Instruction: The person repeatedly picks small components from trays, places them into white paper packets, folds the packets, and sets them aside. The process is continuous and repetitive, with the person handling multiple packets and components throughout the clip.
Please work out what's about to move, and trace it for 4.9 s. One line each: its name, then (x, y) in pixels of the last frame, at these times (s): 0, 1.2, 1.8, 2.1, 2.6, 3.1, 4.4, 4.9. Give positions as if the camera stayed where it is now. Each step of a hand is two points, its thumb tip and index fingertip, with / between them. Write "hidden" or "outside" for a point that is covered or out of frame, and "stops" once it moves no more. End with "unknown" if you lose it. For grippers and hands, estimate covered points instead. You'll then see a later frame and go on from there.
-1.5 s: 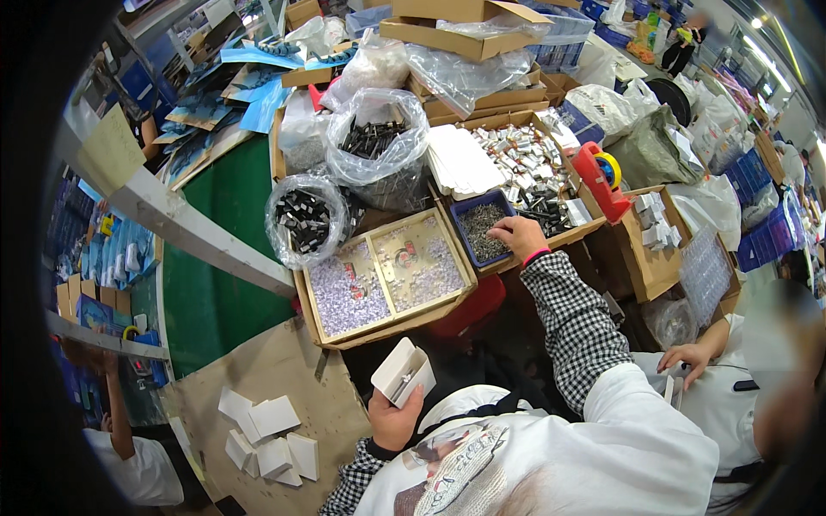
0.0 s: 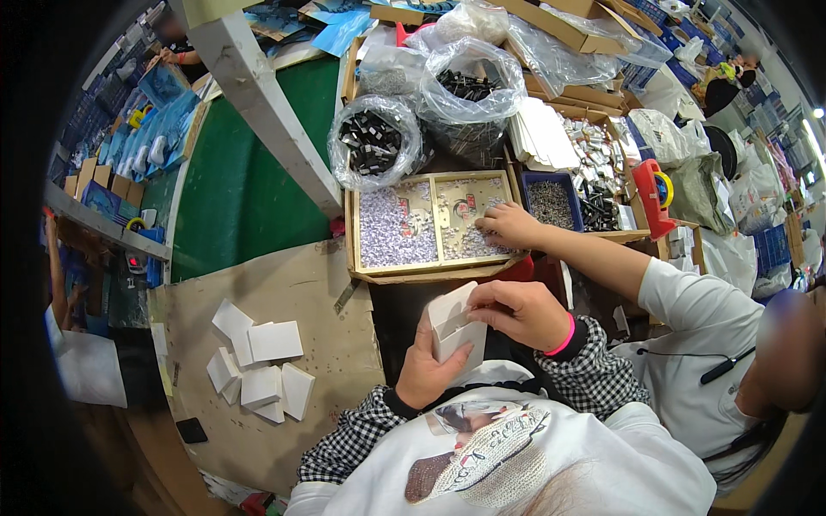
small white cardboard box: (458, 330) (455, 347) (468, 364) (467, 365) (481, 362) (475, 351) (466, 361) (465, 360)
left hand: (467, 350)/(435, 299) (431, 342)/(432, 340) (446, 356)/(455, 340) (446, 354)/(462, 332) (470, 362)/(475, 331) (492, 366)/(450, 303) (463, 358)/(460, 333) (461, 357)/(456, 337)
right hand: (476, 317)/(473, 305) (476, 327)/(473, 308) (495, 335)/(491, 331) (490, 345)/(483, 335) (500, 355)/(488, 335) (484, 337)/(472, 322) (484, 350)/(477, 328) (487, 346)/(481, 331)

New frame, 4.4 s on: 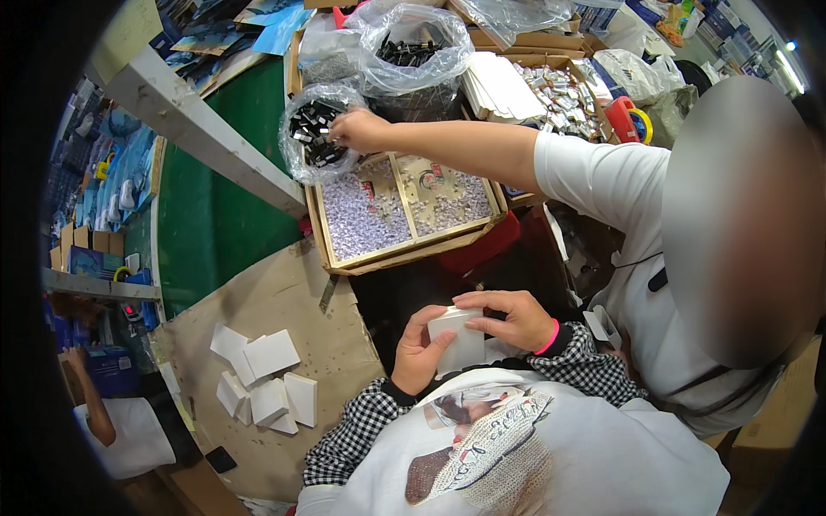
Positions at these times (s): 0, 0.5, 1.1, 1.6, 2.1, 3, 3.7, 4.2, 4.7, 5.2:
small white cardboard box: (457, 341) (455, 340) (456, 341) (457, 343) (457, 344) (456, 344) (453, 330) (466, 313) (478, 304) (468, 303)
left hand: (454, 338)/(445, 312) (451, 337)/(442, 317) (455, 335)/(454, 322) (455, 339)/(454, 324) (455, 339)/(454, 325) (450, 342)/(445, 323) (443, 317)/(439, 300) (459, 305)/(455, 287) (472, 297)/(469, 279) (462, 293)/(458, 275)
right hand: (473, 326)/(462, 304) (475, 322)/(466, 306) (721, 352)/(635, 403) (777, 405)/(669, 469) (781, 416)/(667, 480) (537, 295)/(545, 349) (597, 207)/(596, 202) (510, 256)/(505, 255) (514, 259)/(510, 257) (636, 200)/(629, 196)

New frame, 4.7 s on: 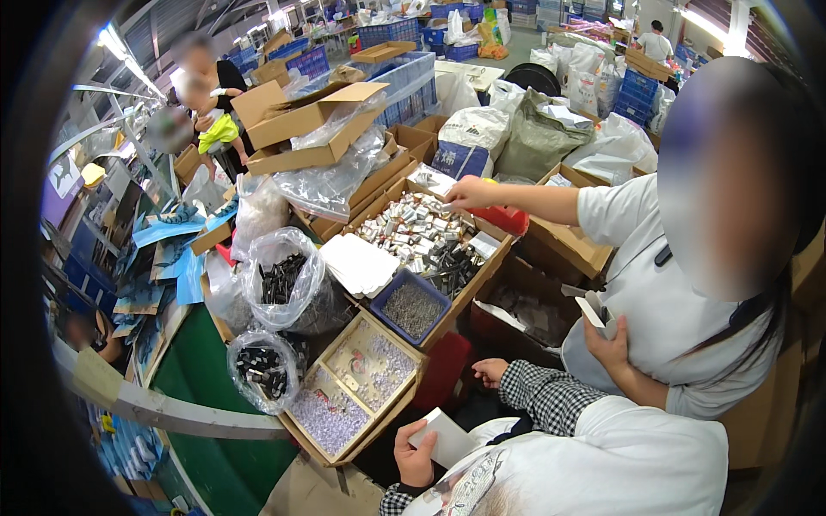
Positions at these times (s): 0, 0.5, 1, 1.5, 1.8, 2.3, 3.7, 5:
small white cardboard box: (444, 437) (436, 440) (435, 430) (440, 422) (440, 421) (439, 424) (435, 443) (416, 464)
left hand: (436, 435)/(425, 425) (425, 437)/(415, 426) (424, 426)/(414, 418) (429, 420)/(419, 409) (430, 419)/(420, 409) (429, 422)/(419, 411) (431, 443)/(418, 432) (407, 448)/(400, 445)
right hand: (474, 368)/(470, 368) (535, 247)/(527, 249) (522, 202)/(523, 208) (527, 188)/(526, 192) (535, 204)/(532, 207) (538, 212)/(535, 215) (446, 363)/(435, 355) (424, 451)/(425, 435)

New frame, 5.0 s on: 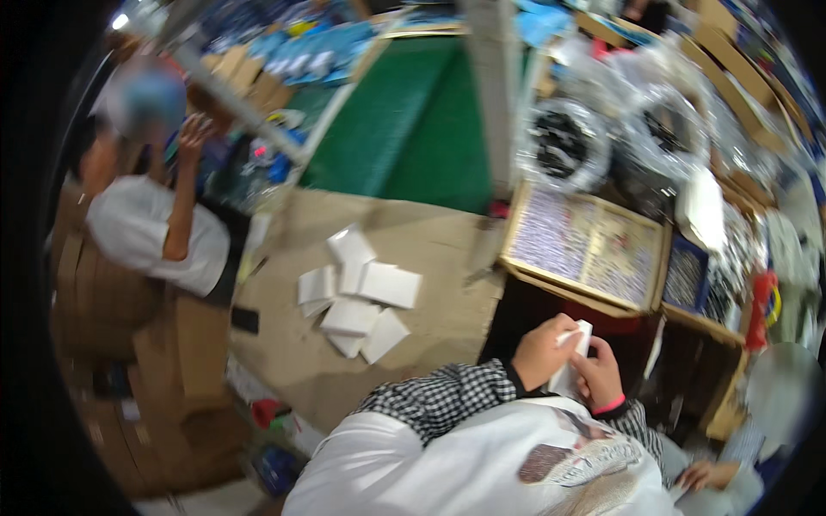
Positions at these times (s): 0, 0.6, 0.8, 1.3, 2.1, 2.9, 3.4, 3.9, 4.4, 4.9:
small white cardboard box: (572, 357) (424, 314) stops
small white cardboard box: hidden hidden hidden (700, 211) (715, 225) (628, 333) (620, 342) (610, 386) (616, 349) (607, 354)
left hand: (578, 338)/(574, 329) (328, 260)/(324, 254) (400, 257)/(407, 272) (753, 386)/(668, 420) (686, 331)/(663, 377) (593, 388)/(634, 310) (589, 389)/(624, 322) (545, 411)/(612, 407) (598, 349)/(598, 316) (590, 351)/(597, 310)
right hand: (573, 353)/(580, 343) (577, 344)/(571, 342) (574, 334)/(567, 332) (679, 311)/(673, 308) (717, 250)/(707, 257) (630, 351)/(647, 328) (609, 373)/(634, 348) (615, 407)/(604, 372) (631, 360)/(630, 331) (625, 350)/(632, 325)

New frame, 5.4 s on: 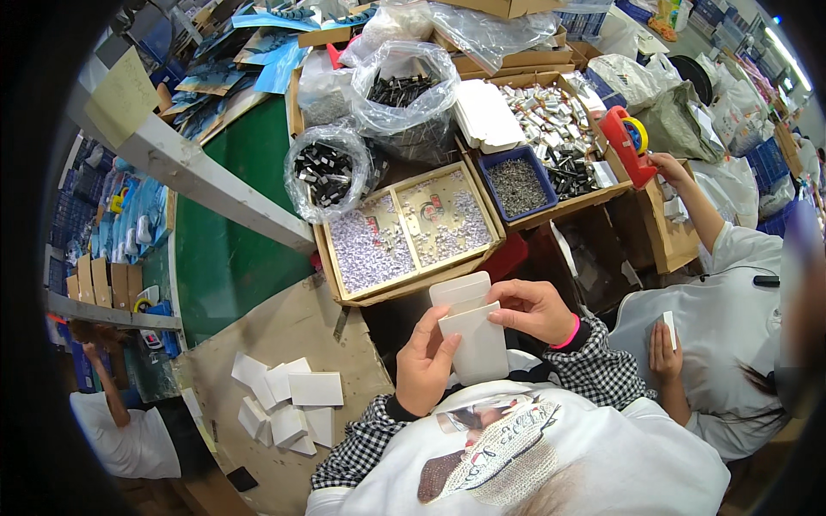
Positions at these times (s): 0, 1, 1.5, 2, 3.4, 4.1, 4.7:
small white cardboard box: (472, 333) (477, 352) (496, 361) (492, 320) (476, 347) (489, 350) (486, 354)
left hand: (456, 340)/(446, 310) (455, 335)/(455, 321) (483, 345)/(478, 323) (516, 348)/(466, 285) (469, 348)/(453, 314) (476, 354)/(477, 320) (477, 352)/(467, 322)
right hand: (493, 320)/(486, 302) (501, 327)/(491, 314) (505, 343)/(487, 316) (493, 309)/(488, 288) (498, 332)/(493, 306) (524, 324)/(511, 314) (507, 341)/(502, 315)

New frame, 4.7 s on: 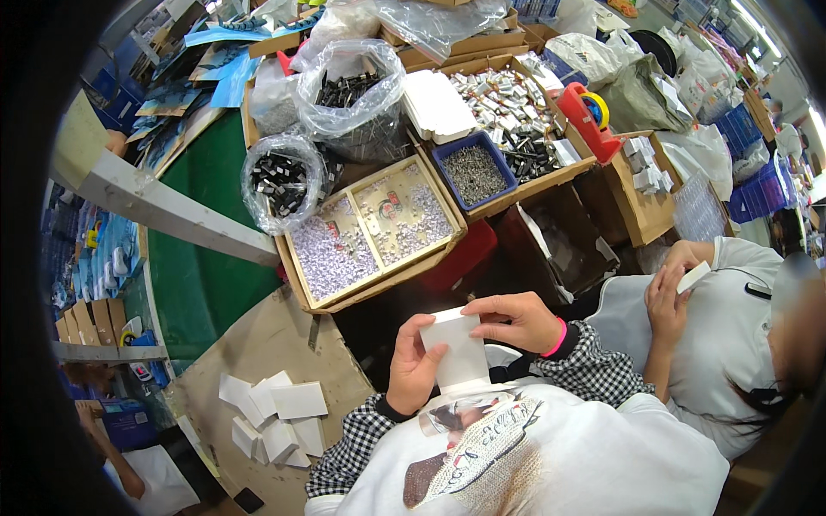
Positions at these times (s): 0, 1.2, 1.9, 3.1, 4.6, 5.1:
small white cardboard box: (456, 350) (461, 348) (458, 327) (471, 291) (406, 311) (404, 321)
left hand: (446, 349)/(432, 319) (455, 328)/(454, 314) (448, 313)/(446, 293) (461, 277)/(460, 261) (407, 317)/(387, 294) (408, 328)/(387, 301)
right hand: (475, 334)/(467, 308) (791, 380)/(709, 475) (619, 144)/(607, 152) (630, 146)/(625, 149) (423, 290)/(412, 268) (412, 306)/(408, 281)

